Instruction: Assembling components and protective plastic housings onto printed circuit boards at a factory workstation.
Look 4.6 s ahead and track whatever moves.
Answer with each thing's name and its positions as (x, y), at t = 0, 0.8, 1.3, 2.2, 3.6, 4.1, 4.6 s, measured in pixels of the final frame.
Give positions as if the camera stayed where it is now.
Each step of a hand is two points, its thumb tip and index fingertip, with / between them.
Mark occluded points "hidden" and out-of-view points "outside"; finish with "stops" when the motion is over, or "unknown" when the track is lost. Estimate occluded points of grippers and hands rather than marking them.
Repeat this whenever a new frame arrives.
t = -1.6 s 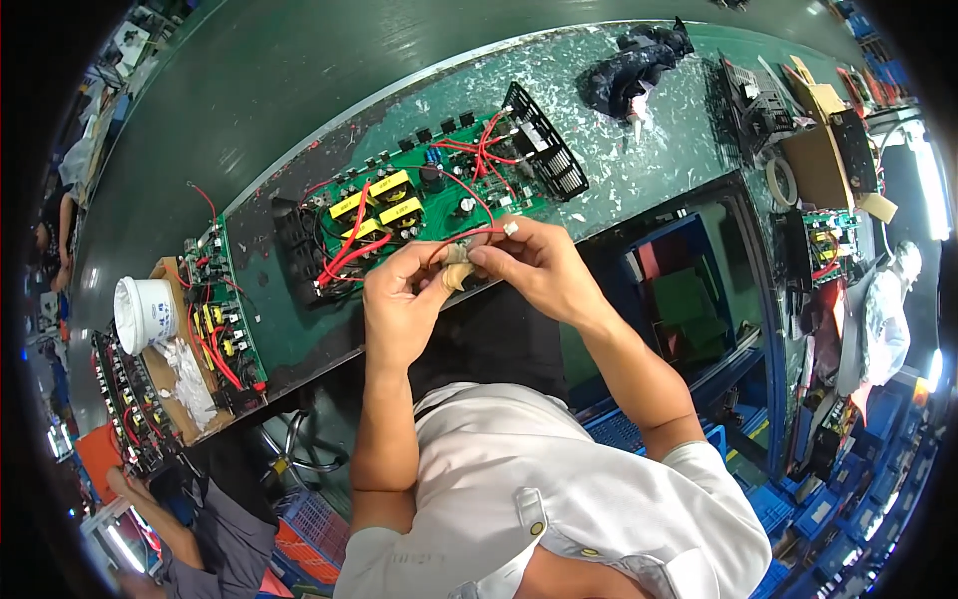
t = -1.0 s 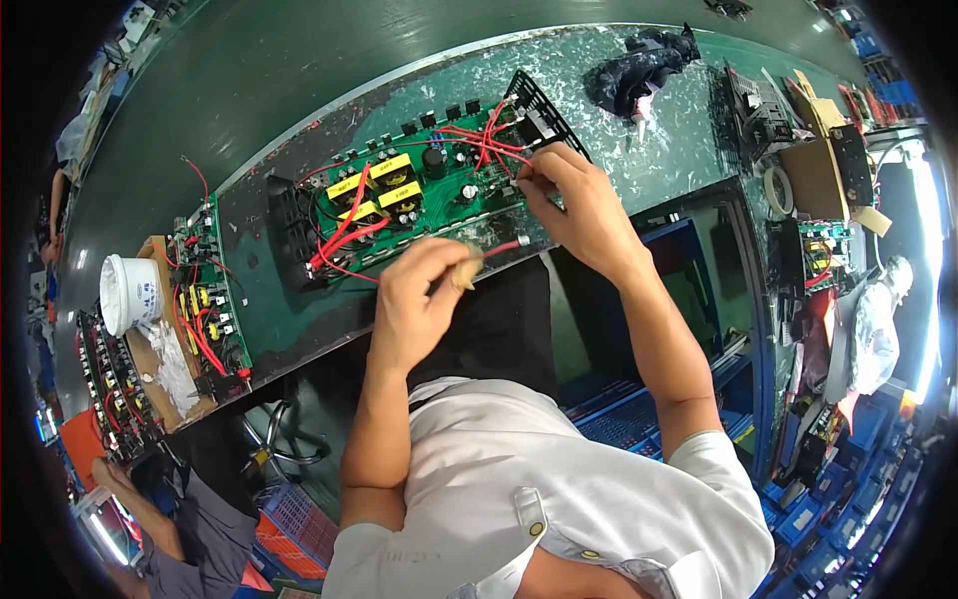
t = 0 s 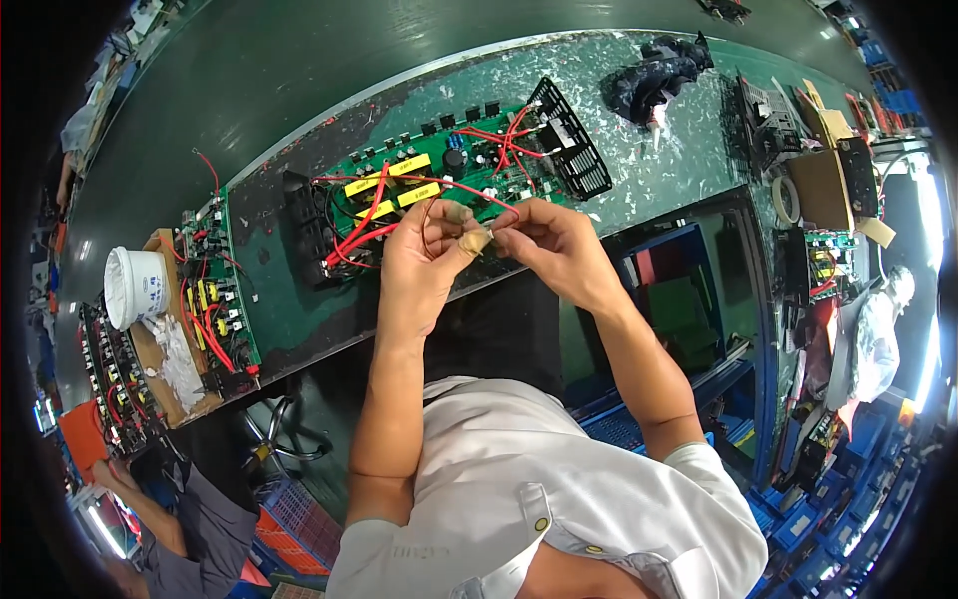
thin red and black wire with white connector: (467, 187) (474, 154) (462, 151) (466, 158) (470, 154) (468, 138) (467, 134)
thin red wire with white connector: (467, 228) (472, 213) (480, 214) (478, 224) (438, 226) (449, 221) (451, 224)
right hand: (502, 240)/(498, 230) (541, 192)/(548, 184) (537, 191)/(551, 190) (511, 208)/(508, 213) (538, 189)/(547, 185) stops

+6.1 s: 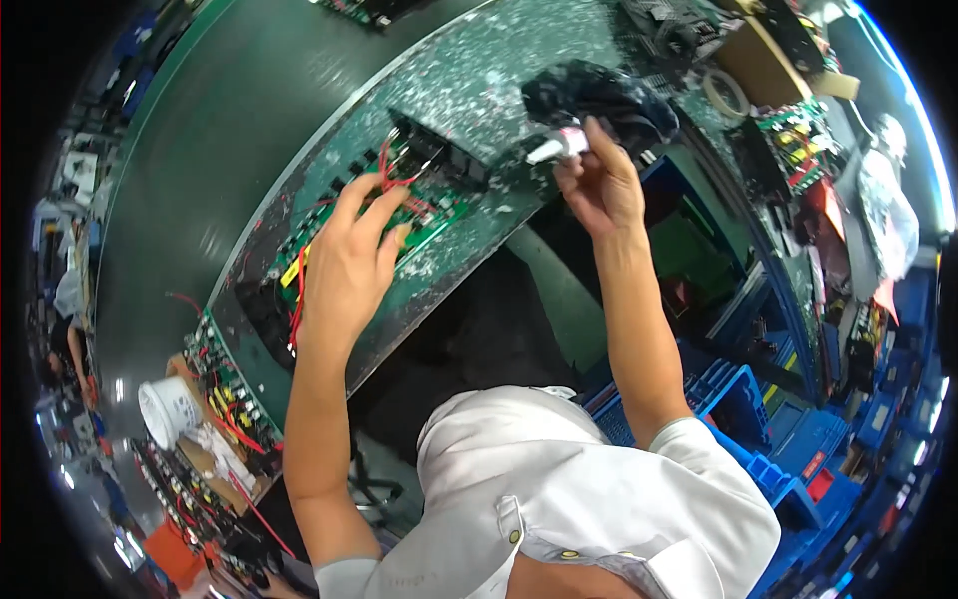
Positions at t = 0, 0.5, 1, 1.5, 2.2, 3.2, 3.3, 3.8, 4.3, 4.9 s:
large green circuit board with black end panels: (367, 225) (367, 225) (367, 225) (367, 225) (367, 225) (367, 225) (367, 225) (367, 225) (350, 233) (303, 279)
glue tube wrapped in dark cloth: (596, 108) (527, 196) (523, 204) (527, 204) (535, 191) (539, 56) (542, 57) (516, 57) stops
left hand: (396, 228)/(395, 198) (396, 222)/(399, 204) (397, 220)/(397, 201) (398, 219)/(398, 200) (335, 238)/(321, 202) (435, 415)/(426, 402) (434, 411)/(425, 397) (306, 300)/(247, 283) (306, 292)/(281, 293) (270, 352)/(248, 328)
right hand: (590, 123)/(585, 134) (498, 212)/(493, 204) (506, 221)/(494, 212) (506, 225)/(490, 214) (522, 208)/(513, 204) (557, 58)/(558, 58) (561, 53)/(563, 53) (543, 121)/(529, 112) (525, 121)/(518, 105) (487, 120)/(477, 122)

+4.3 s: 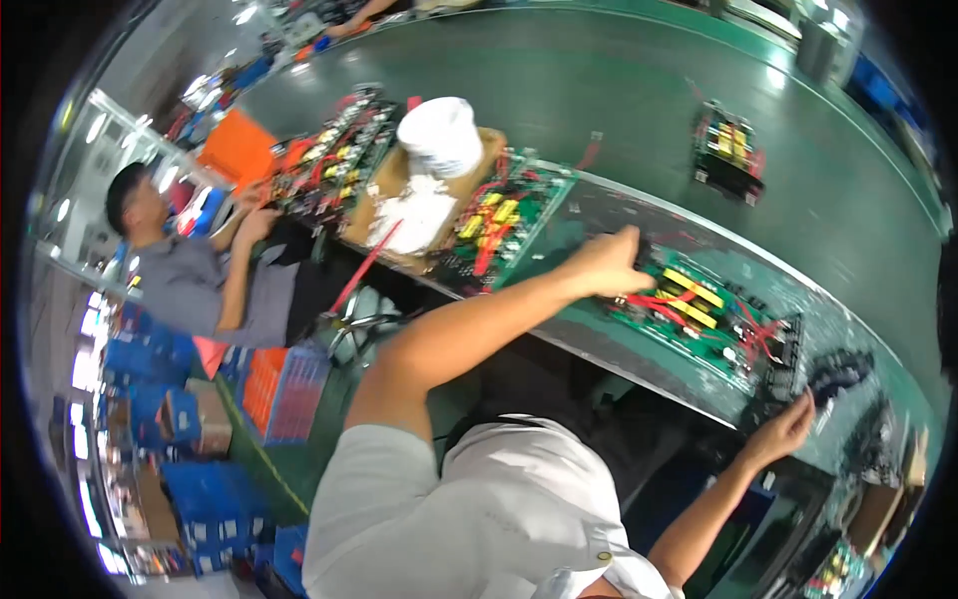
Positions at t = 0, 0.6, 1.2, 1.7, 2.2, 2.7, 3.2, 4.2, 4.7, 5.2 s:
large green circuit board with black end panels: (707, 311) (686, 295) (580, 253) (585, 251) (661, 275) (665, 312) (636, 294) (631, 301) stops
smaller green circuit board with yellow transformers: (728, 150) (728, 150) (700, 141) (716, 168) (798, 335) (792, 330) stops
left hand: (645, 284)/(624, 252) (597, 268)/(602, 236) (485, 258)/(485, 219) (457, 254)/(460, 214) (526, 239)/(540, 203) (556, 267)/(570, 228) (557, 254)/(566, 218) (549, 417)/(556, 402) (578, 422)/(596, 407) (549, 254)/(543, 210)
right hand: (804, 400)/(810, 388) (800, 376)/(794, 368) (706, 179)/(712, 152) (729, 219)/(739, 193) (770, 406)/(790, 391) (777, 368)/(766, 337) (718, 329)/(751, 318) (724, 318)/(725, 339) (724, 320)/(725, 343) (724, 322)/(732, 336)

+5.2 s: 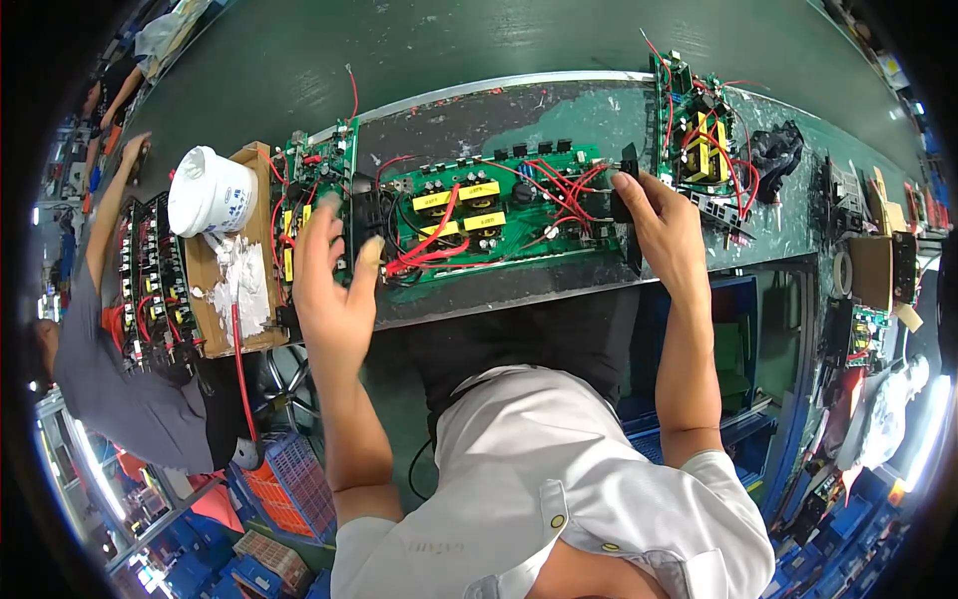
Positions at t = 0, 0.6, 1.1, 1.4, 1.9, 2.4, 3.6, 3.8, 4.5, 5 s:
large green circuit board with black end panels: (497, 213) (500, 211) (496, 211) (491, 208) (494, 209) (495, 207) (499, 210) (501, 208) (509, 203) (525, 195)
left hand: (373, 243)/(333, 202) (393, 230)/(349, 187) (391, 227)/(368, 203) (389, 222)/(373, 201) (392, 222)/(339, 189) (448, 324)/(426, 306) (446, 285)/(388, 179) (441, 280)/(418, 156) (454, 217)/(454, 205) (456, 216)/(461, 205)
right hand: (619, 176)/(632, 181) (615, 204)/(634, 184) (618, 191)/(625, 188) (610, 176)/(621, 159) (615, 181)/(626, 177) (615, 180)/(625, 175) (629, 183)/(637, 200) (625, 182)/(637, 198) (652, 175)/(662, 193) (646, 169)/(659, 191)

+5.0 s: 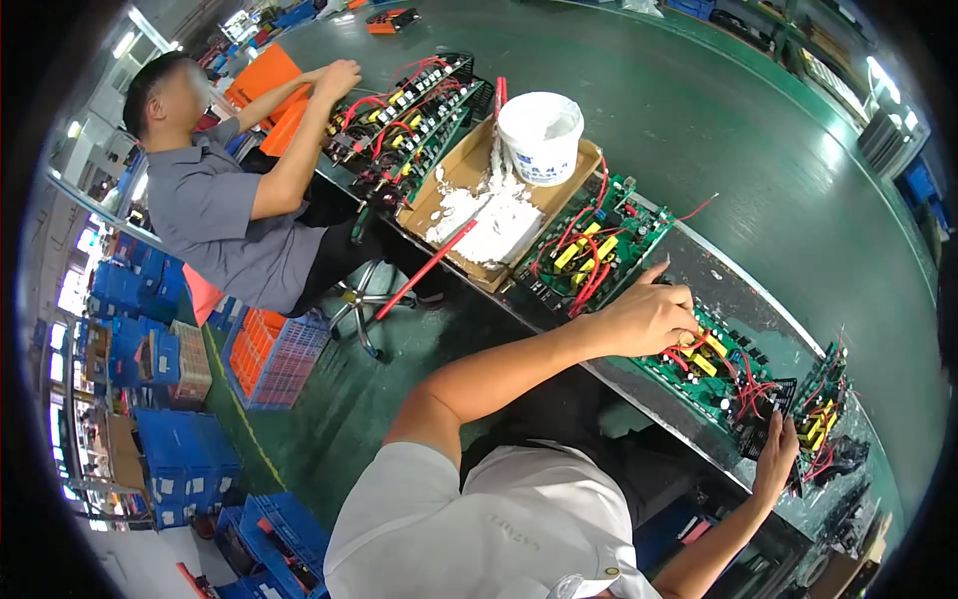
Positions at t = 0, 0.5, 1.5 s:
large green circuit board with black end panels: (717, 367) (690, 352) (708, 357)
left hand: (687, 342)/(692, 338) (661, 312)/(668, 301) (658, 311)/(673, 302)
right hand: (780, 412)/(772, 431) (761, 398)/(767, 397) (756, 406)/(760, 400)

